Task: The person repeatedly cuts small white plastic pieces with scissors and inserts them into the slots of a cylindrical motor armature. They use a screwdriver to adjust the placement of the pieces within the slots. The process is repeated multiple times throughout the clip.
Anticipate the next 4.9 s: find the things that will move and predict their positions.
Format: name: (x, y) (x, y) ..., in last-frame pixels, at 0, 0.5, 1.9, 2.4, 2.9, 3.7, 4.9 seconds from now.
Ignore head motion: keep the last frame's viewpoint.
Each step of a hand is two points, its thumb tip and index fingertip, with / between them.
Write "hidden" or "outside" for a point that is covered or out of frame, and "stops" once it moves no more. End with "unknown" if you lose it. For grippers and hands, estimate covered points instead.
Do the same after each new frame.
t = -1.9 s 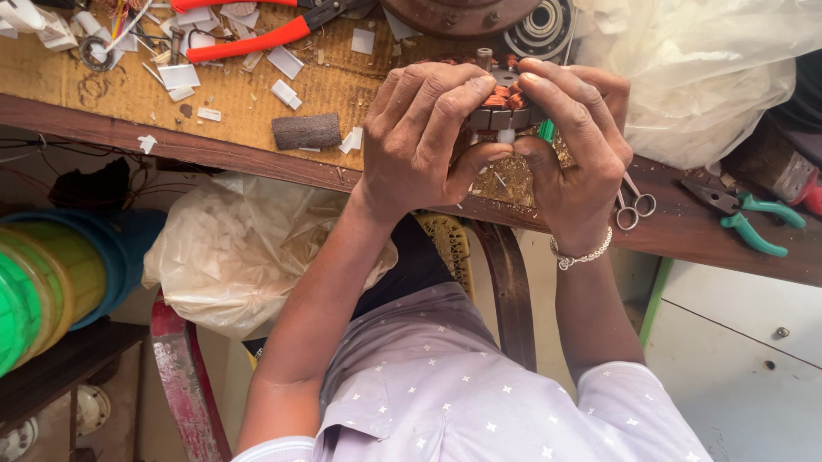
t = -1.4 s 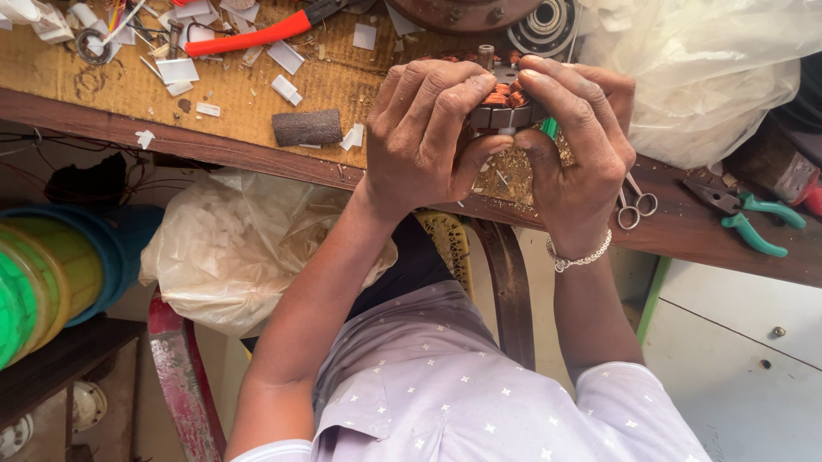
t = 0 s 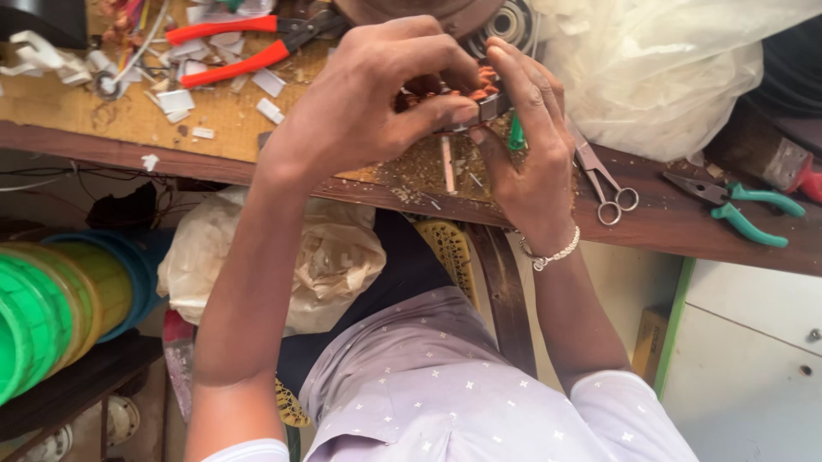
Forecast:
green-handled screwdriver: (516, 131) (507, 103) (595, 91) (551, 93) (564, 70) (615, 90) (515, 48)
left hand: (480, 119)/(472, 73) (446, 143)/(436, 83) (471, 124)/(462, 67) (465, 127)/(466, 70) (465, 132)/(469, 77) (452, 139)/(446, 73) (435, 127)/(451, 74)
right hand: (474, 122)/(500, 65) (500, 127)/(505, 102) (572, 82)/(702, 55) (511, 84)/(620, 66) (560, 70)/(605, 34) (606, 75)/(629, 70) (472, 160)/(474, 124)

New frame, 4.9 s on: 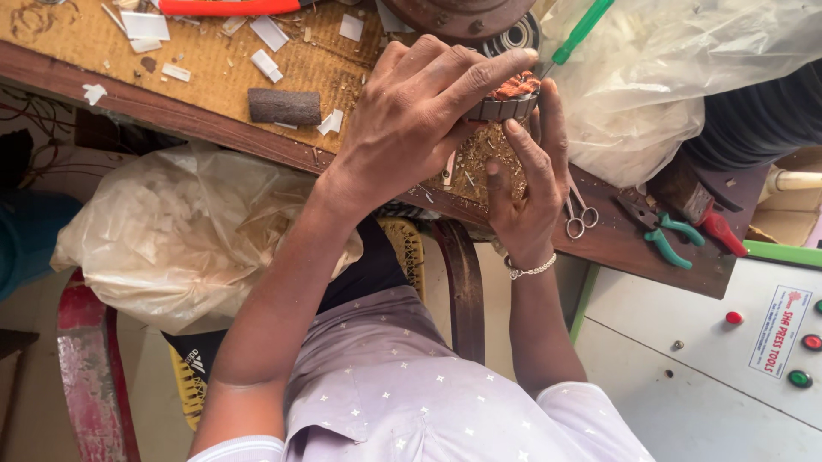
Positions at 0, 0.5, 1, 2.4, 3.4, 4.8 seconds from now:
motor armature with copper windings: (491, 95) (498, 99) (545, 107) stops
metal scissors: (572, 195) (572, 195) (572, 195) (575, 178) (460, 191) (638, 70)
small white plastic piece: hidden hidden hidden hidden (405, 177) (402, 149)
left hand: (477, 114)/(519, 63) (503, 117)/(535, 92) unknown
right hand: (496, 154)/(507, 119) (533, 135)/(523, 145) (600, 172)/(590, 149) (577, 235)/(599, 201) (431, 288)/(426, 229) (628, 138)/(658, 93)

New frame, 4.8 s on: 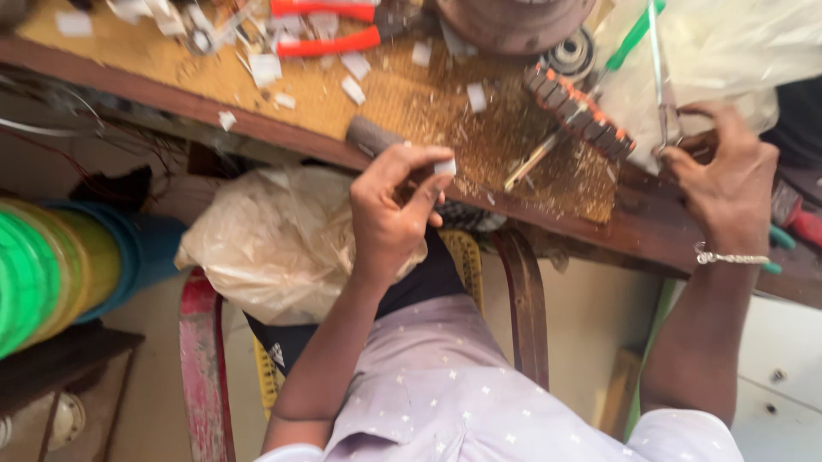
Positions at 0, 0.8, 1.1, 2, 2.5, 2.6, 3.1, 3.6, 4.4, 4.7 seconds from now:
motor armature with copper windings: (578, 109) (578, 109) (578, 109) (520, 104) (521, 101) (520, 100) (524, 101) (518, 104) (532, 105) (536, 107)
metal scissors: (664, 85) (617, 110) stops
small white plastic piece: (444, 167) (529, 253) (579, 254) (557, 135) (550, 123) (550, 125) (540, 126) (534, 131) (535, 128) (540, 127)
left hand: (446, 175)/(447, 154) (524, 260)/(520, 239) (573, 264)/(562, 245) (506, 131)/(521, 88) (528, 124)/(533, 77) (532, 123)/(533, 78) (515, 116)/(550, 87) (509, 135)/(532, 66) (512, 127)/(535, 89) (526, 130)/(539, 89)
right hand: (665, 148)/(689, 104) (544, 273)/(540, 247) (590, 251)/(582, 245) (563, 129)/(580, 128) (555, 122)/(566, 125) (556, 122)/(566, 127) (544, 127)/(554, 131) (538, 127)/(548, 134) (540, 132)/(540, 131) (541, 132)/(542, 131)

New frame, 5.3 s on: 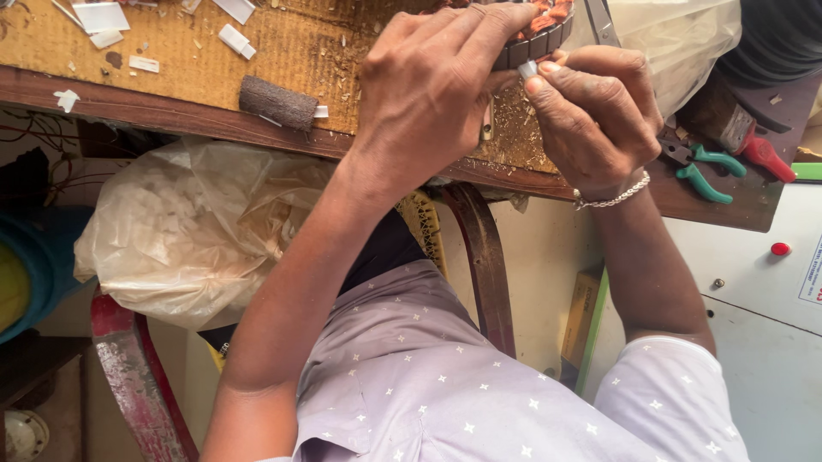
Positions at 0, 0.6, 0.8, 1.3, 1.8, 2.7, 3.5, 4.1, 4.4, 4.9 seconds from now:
motor armature with copper windings: (516, 35) (489, 38) (487, 41) (497, 32) (506, 37) (507, 23) (509, 29) (512, 24) (509, 16) (493, 32)
small white plastic piece: (528, 69) (525, 66) (523, 63) (520, 63) (509, 70) (506, 76) (506, 77) (508, 77) hidden hidden
left hand: (482, 72)/(527, 3) (470, 63)/(516, 5) (475, 65)/(511, 12) (475, 60)/(516, 4) (506, 87)/outside (503, 81)/(485, 0) (493, 76)/outside (495, 74)/(486, 15) (491, 73)/(484, 13) (507, 84)/(492, 19)
right hand: (531, 77)/(528, 77) (542, 78)/(524, 74) (535, 75)/(520, 74) (518, 68)/(516, 69) (508, 91)/(541, 9) (503, 88)/(524, 20) (502, 84)/(525, 23) (501, 80)/(520, 25) (517, 72)/(526, 30) (511, 77)/(534, 29)

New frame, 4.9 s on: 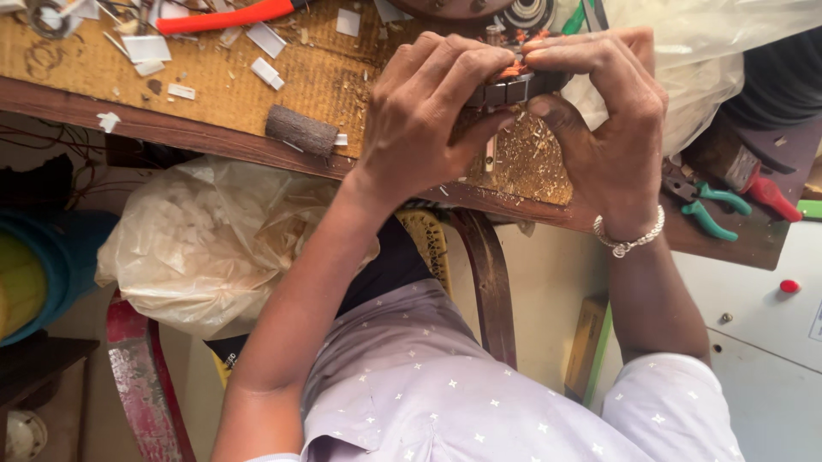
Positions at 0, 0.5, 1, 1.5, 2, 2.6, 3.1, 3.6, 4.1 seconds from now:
motor armature with copper windings: (503, 74) (494, 55) (499, 51) (497, 43) (447, 60) stops
metal scissors: (596, 18) (596, 18) (596, 18) (596, 18) (596, 18) (596, 18) (603, 96) (614, 84) (656, 194)
dark cylindrical stub: (301, 131) (301, 131) (301, 131) (301, 131) (258, 108) (209, 82) (196, 86) stops
small white plastic piece: hidden hidden hidden hidden hidden hidden (325, 175) (266, 155) (377, 163)
left hand: (514, 110)/(502, 52) (463, 59)/(495, 11) (495, 84)/(516, 26) (520, 84)/(553, 46) (351, 114)/(315, 44) (321, 144)/(311, 111) (316, 171)/(324, 162) (284, 161)/(272, 146) (370, 159)/(374, 155)
right hand: (518, 104)/(541, 63) (514, 130)/(556, 66) (517, 121)/(527, 81) (567, 92)/(554, 100) (597, 107)/(588, 85) (623, 142)/(605, 123) (642, 140)/(645, 129) (644, 146)/(647, 102) (562, 239)/(573, 206)

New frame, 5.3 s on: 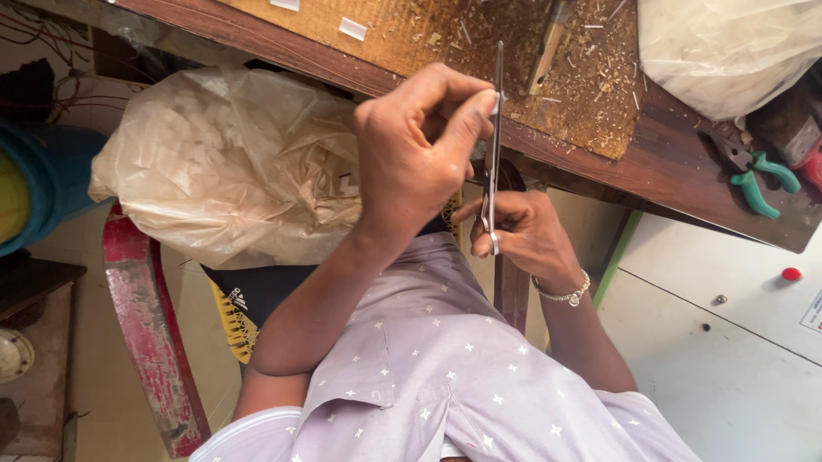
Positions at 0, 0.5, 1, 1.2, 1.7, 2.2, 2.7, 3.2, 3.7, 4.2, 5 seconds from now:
motor armature with copper windings: (559, 15) (559, 15) (559, 15) (559, 15) (559, 15) outside outside outside outside stops
metal scissors: (496, 148) (761, 23) (749, 19) stops
small white plastic piece: (496, 101) (480, 110) (509, 124) (516, 134) (512, 137) (641, 21) (619, 14) (634, 12) (613, 24) (610, 21) (611, 13)
left hand: (485, 99)/(486, 99) (467, 111)/(473, 89) (495, 136)/(509, 108) (508, 141)/(522, 113) (504, 146)/(513, 126) (609, 23)/outside (596, 8)/outside (591, 13)/outside (574, 17)/outside (572, 12)/outside (566, 4)/outside
right hand: (469, 254)/(462, 219) (735, 89)/(772, 89) (577, 126)/(583, 101) (523, 133)/(536, 92) (520, 148)/(539, 138) (656, 19)/(676, 11) (620, 11)/(640, 20) (639, 10)/(657, 21) (613, 27)/(633, 33) (601, 24)/(628, 33) (612, 30)/(621, 27)

